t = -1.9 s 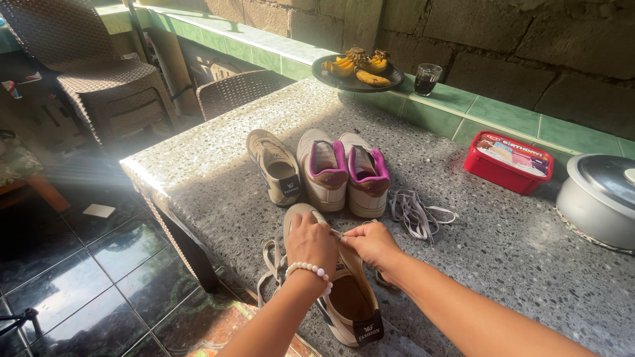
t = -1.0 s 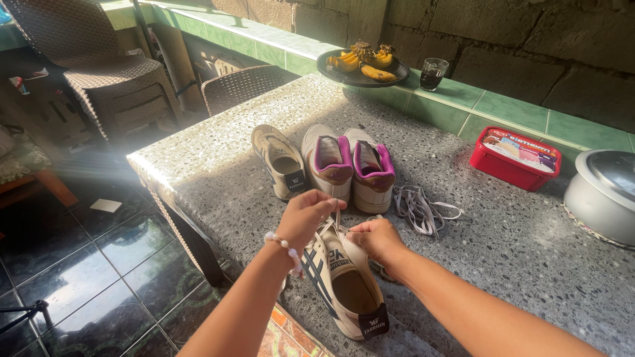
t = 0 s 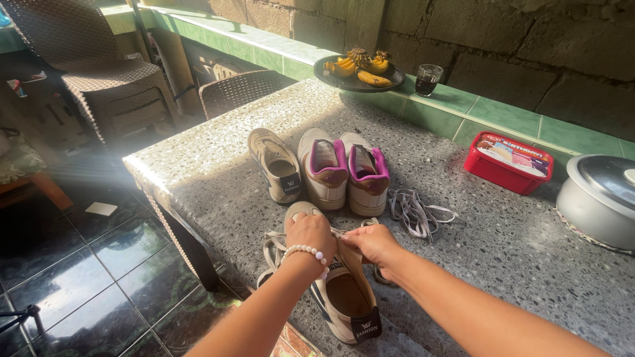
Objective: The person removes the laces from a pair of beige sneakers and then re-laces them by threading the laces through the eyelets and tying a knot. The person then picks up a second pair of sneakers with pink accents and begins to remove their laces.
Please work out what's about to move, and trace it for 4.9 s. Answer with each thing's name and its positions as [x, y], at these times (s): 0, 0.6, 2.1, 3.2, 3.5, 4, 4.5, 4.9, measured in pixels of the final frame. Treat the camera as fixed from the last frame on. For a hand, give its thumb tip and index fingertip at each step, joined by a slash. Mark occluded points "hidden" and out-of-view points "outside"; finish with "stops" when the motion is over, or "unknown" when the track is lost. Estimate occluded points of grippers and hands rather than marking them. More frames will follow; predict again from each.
beige shoelace: [319, 236] [330, 230] [330, 232] [316, 231] [323, 232] [336, 239] [324, 234] [340, 236]
left hand: [326, 237]/[324, 237] [327, 212]/[327, 216] [324, 232]/[330, 232] [306, 237]/[294, 238] [319, 247]/[307, 251] [308, 250]/[309, 254] stops
right hand: [344, 238]/[342, 240] [346, 239]/[343, 240] [344, 240]/[343, 243] [344, 238]/[344, 242] [348, 242]/[346, 246] [324, 245]/[315, 235] [329, 238]/[332, 246] [354, 226]/[363, 232]

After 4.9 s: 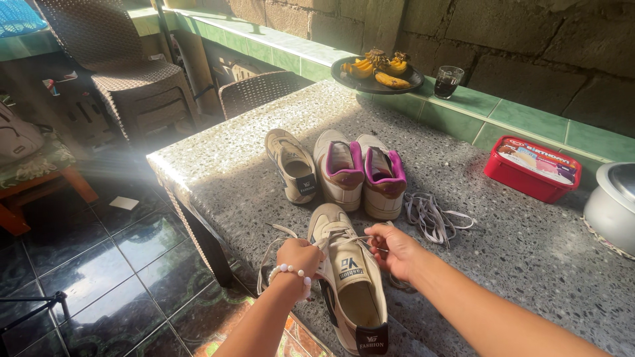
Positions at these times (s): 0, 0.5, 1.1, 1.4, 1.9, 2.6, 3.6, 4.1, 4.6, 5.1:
beige shoelace: [353, 239] [345, 232] [334, 234] [361, 244] [368, 246] [351, 240] [378, 245] [354, 239] [357, 236] [345, 236]
left hand: [319, 256]/[321, 254] [321, 254]/[323, 253] [319, 257]/[321, 256] [320, 258]/[324, 256] [321, 258]/[324, 252] [318, 258]/[323, 257] [320, 254]/[321, 255] [323, 252]/[326, 253] [329, 234]/[321, 227] [319, 246]/[323, 237]
right hand: [367, 229]/[377, 236] [343, 226]/[338, 221] [335, 262]/[335, 259] [372, 239]/[377, 248] [383, 222]/[377, 214] [361, 240]/[363, 246] [334, 253]/[327, 239] [358, 237]/[363, 242] [369, 230]/[370, 213] [367, 244]/[364, 240]

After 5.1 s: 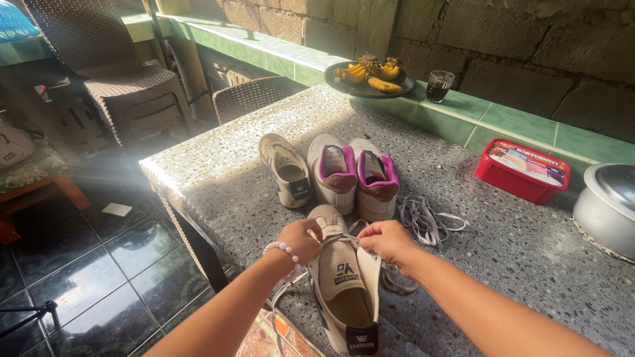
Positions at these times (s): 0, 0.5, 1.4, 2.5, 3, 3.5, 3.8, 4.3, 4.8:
beige shoelace: [339, 237] [355, 234] [352, 235] [356, 234] [355, 237] [330, 237] [325, 239] [350, 235] [356, 230]
left hand: [314, 247]/[318, 238] [341, 247]/[349, 238] [345, 244]/[345, 240] [344, 244]/[342, 238] [346, 244]/[346, 243] [301, 223]/[299, 226] [293, 243]/[289, 242] [346, 251]/[345, 244] [351, 230]/[352, 234]

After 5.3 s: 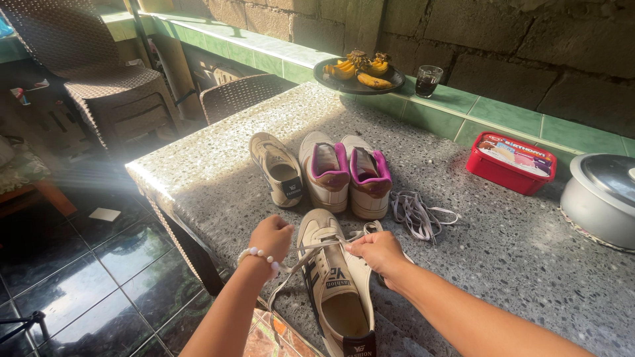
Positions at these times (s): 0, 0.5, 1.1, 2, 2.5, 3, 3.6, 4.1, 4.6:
beige shoelace: [317, 246] [333, 237] [335, 240] [310, 252] [318, 242] [373, 248] [370, 240] [377, 248] [377, 243]
left hand: [291, 226]/[286, 231] [327, 238]/[324, 237] [336, 240]/[336, 242] [288, 229]/[282, 231] [322, 252]/[307, 234] [308, 257]/[307, 263] [309, 252]/[306, 260] [306, 251]/[308, 251] [310, 250]/[309, 250]
right hand: [346, 247]/[349, 251] [347, 247]/[349, 251] [348, 248]/[348, 251] [347, 248]/[349, 252] [345, 247]/[346, 246] [326, 263]/[317, 240] [321, 247]/[321, 245] [321, 262]/[324, 251] [323, 247]/[322, 242]

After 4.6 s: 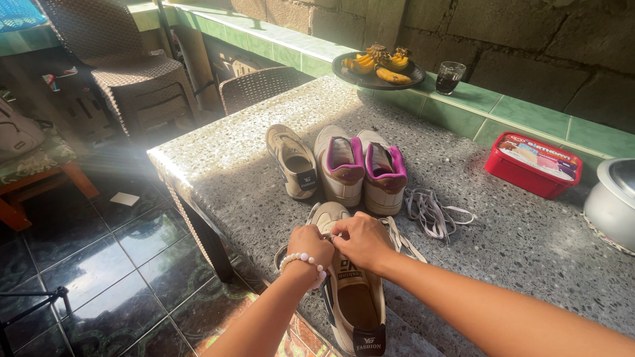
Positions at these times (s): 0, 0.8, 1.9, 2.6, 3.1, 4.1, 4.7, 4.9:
beige shoelace: [391, 238] [391, 246] [380, 244] [390, 242] [362, 240] [388, 242] [385, 244] [380, 244]
right hand: [337, 239]/[336, 234] [413, 249]/[436, 257] [389, 239]/[375, 224] [333, 253]/[331, 237] [356, 228]/[354, 230] [333, 249]/[331, 243] [388, 226]/[388, 232] [386, 228]/[388, 232]

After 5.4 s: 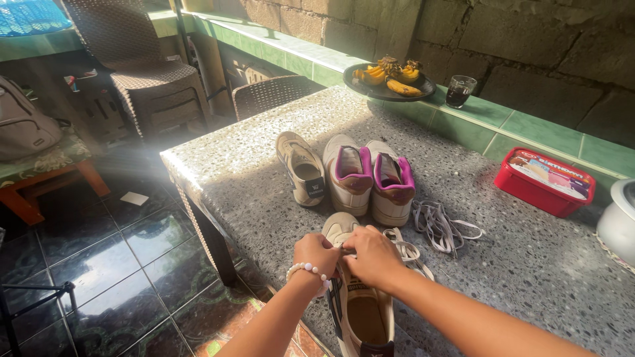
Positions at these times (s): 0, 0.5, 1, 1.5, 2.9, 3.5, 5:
beige shoelace: [403, 252] [388, 255] [395, 258] [404, 255] [400, 251] [380, 251] [401, 255]
left hand: [334, 251]/[331, 253] [335, 249]/[333, 252] [335, 251]/[334, 255] [335, 246]/[335, 249] [335, 246]/[335, 250] [335, 248]/[336, 249] [342, 239]/[341, 240]
right hand: [347, 257]/[343, 247] [362, 245]/[362, 249] [411, 250]/[410, 254] [348, 254]/[346, 244] [353, 250]/[351, 240] [377, 241]/[377, 247] [411, 231]/[414, 227]

